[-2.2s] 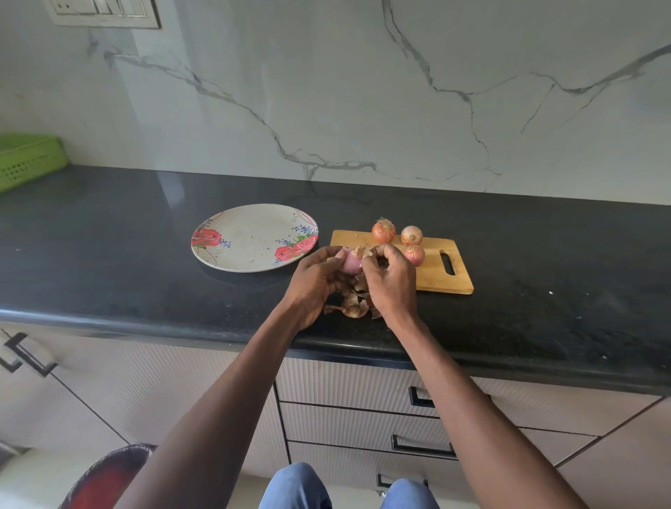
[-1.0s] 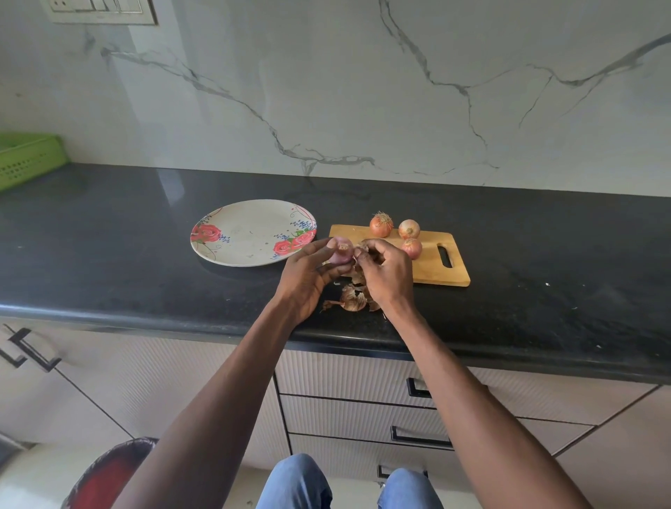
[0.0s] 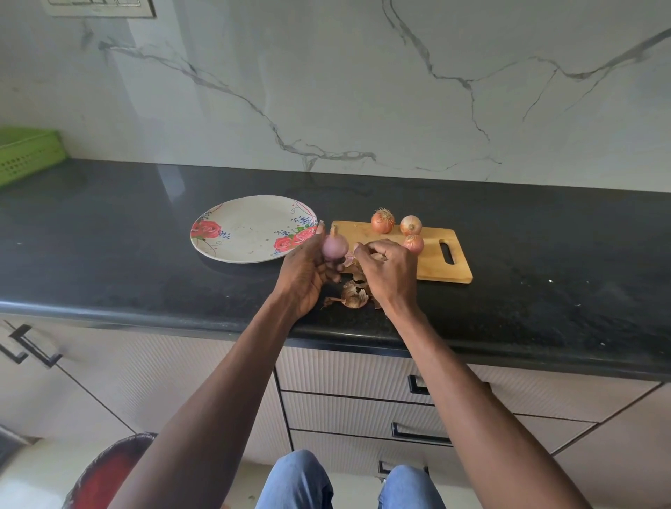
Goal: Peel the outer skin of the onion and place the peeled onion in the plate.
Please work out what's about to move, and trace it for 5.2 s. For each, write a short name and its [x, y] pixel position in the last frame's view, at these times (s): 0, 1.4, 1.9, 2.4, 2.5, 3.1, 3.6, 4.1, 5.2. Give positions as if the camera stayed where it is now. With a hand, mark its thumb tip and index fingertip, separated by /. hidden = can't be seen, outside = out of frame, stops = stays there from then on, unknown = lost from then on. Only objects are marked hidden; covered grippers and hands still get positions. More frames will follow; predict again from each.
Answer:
small purple onion: [334, 247] [342, 253] [344, 249] [342, 249] [341, 248] [338, 244] [348, 250] [351, 252] [339, 252]
left hand: [323, 226]/[339, 242] [338, 242]/[347, 248] [332, 242]/[341, 244] [331, 242]/[339, 241] [330, 242]/[339, 240] [335, 250]/[336, 236] [346, 246]/[347, 241] [348, 250]/[351, 246] [335, 246]/[340, 240]
right hand: [361, 246]/[358, 258] [357, 250]/[357, 250] [362, 250]/[364, 246] [366, 253]/[370, 242] [366, 254]/[370, 242] [347, 245]/[352, 237] [364, 245]/[363, 245] [376, 242]/[374, 241] [342, 249]/[342, 240]

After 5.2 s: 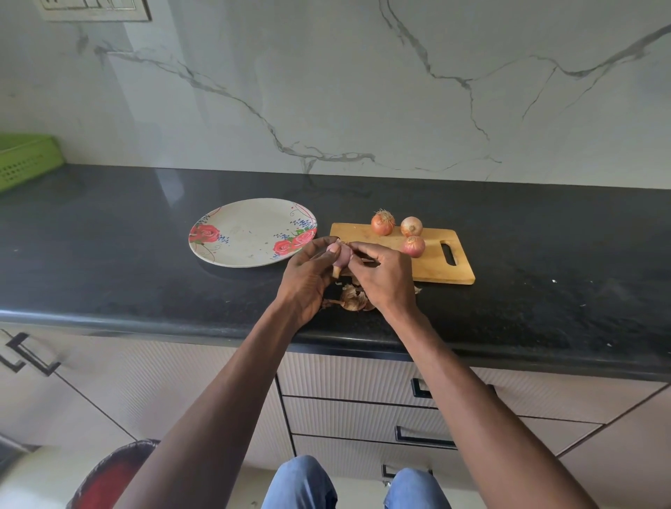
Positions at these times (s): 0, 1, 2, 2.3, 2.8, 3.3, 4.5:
right hand: [343, 251]/[342, 243] [369, 250]/[366, 239] [351, 251]/[357, 261] [354, 248]/[362, 261] [371, 249]/[373, 256] [345, 253]/[350, 238] [371, 246]/[363, 251]

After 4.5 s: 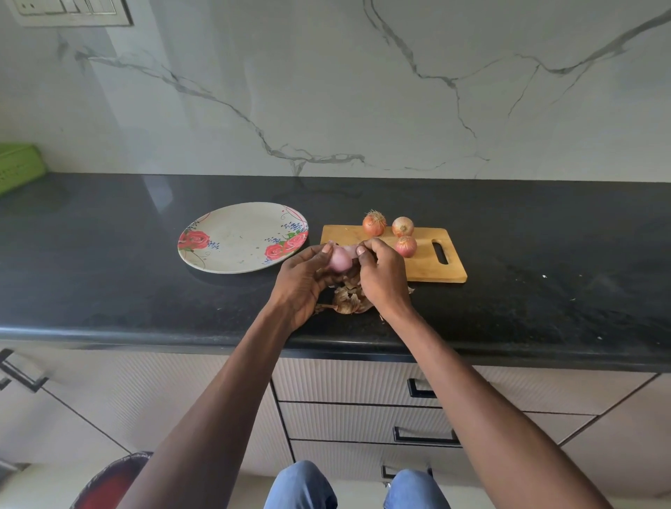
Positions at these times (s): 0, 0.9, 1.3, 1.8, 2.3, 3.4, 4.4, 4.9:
left hand: [329, 247]/[339, 250] [334, 255]/[336, 251] [328, 251]/[330, 244] [322, 246]/[329, 246] [326, 250]/[333, 252] [320, 243]/[321, 252] stops
right hand: [363, 247]/[355, 253] [357, 248]/[352, 251] [364, 250]/[364, 240] [344, 254]/[344, 245] [342, 251]/[356, 265] [360, 257]/[349, 267] [342, 254]/[344, 264] [344, 254]/[351, 277]

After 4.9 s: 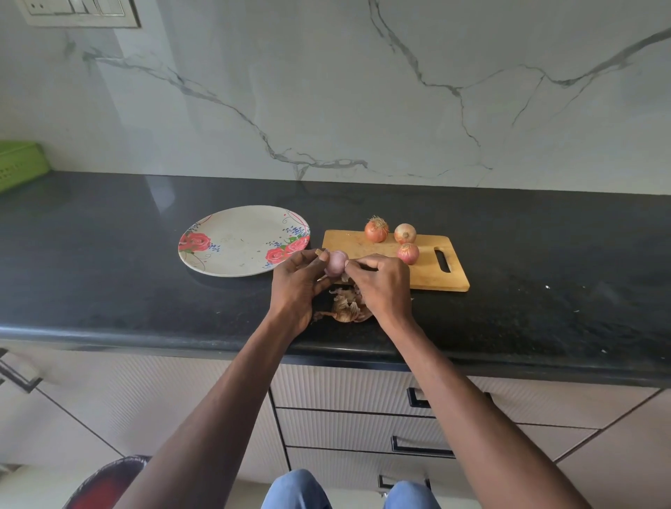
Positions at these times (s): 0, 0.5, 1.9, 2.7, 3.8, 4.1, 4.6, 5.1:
left hand: [326, 254]/[327, 257] [320, 255]/[325, 258] [330, 258]/[334, 256] [324, 252]/[327, 259] [326, 255]/[328, 261] [313, 254]/[315, 256] [325, 252]/[335, 250] [306, 257]/[318, 254]
right hand: [346, 260]/[353, 284] [357, 255]/[358, 252] [338, 261]/[337, 264] [347, 258]/[345, 258] [348, 258]/[354, 270] [358, 258]/[359, 273] [335, 260]/[337, 258] [333, 262]/[335, 255]

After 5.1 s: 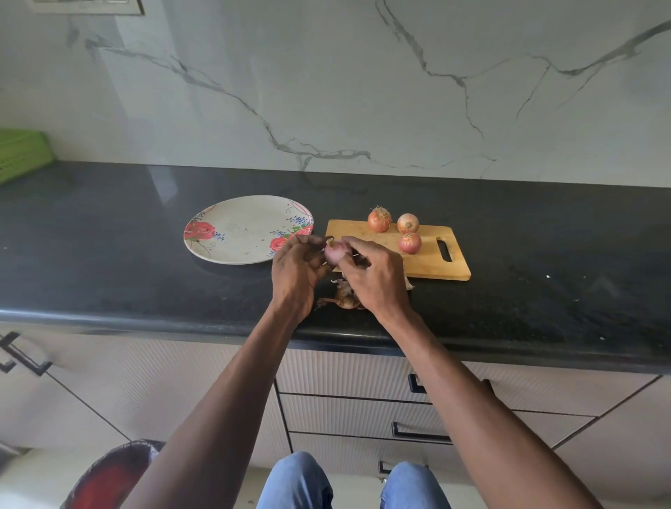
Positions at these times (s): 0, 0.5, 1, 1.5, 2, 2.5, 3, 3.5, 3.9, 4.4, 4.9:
left hand: [309, 245]/[321, 242] [334, 243]/[346, 248] [324, 238]/[338, 245] [332, 241]/[344, 252] [332, 240]/[346, 248] [330, 239]/[344, 258] [333, 240]/[345, 248] [316, 237]/[329, 242] [318, 242]/[331, 251] [312, 244]/[328, 251] [315, 244]/[327, 255]
right hand: [336, 249]/[338, 243] [341, 247]/[351, 266] [351, 248]/[352, 261] [352, 254]/[351, 255] [357, 250]/[359, 247] [340, 250]/[344, 245] [356, 248]/[354, 253] [368, 249]/[367, 243] [372, 248]/[374, 240] [337, 249]/[350, 227] [354, 257]/[351, 259]

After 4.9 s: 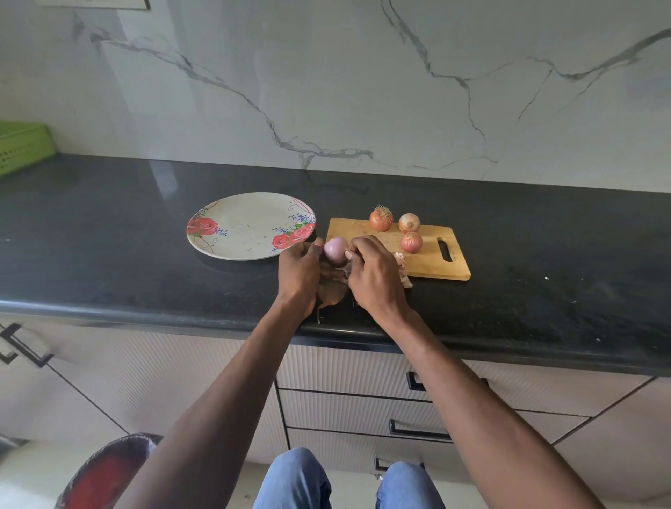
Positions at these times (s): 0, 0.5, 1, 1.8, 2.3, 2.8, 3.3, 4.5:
left hand: [318, 241]/[329, 253] [315, 248]/[324, 249] [328, 237]/[338, 239] [343, 241]/[337, 234] [343, 246]/[343, 240] [332, 241]/[333, 236] [340, 244]/[340, 243] [338, 248]/[339, 245]
right hand: [356, 255]/[353, 257] [366, 251]/[362, 239] [350, 251]/[349, 242] [349, 245]/[350, 239] [345, 245]/[350, 256] [350, 241]/[348, 238] [346, 246]/[347, 258] [347, 250]/[360, 263]

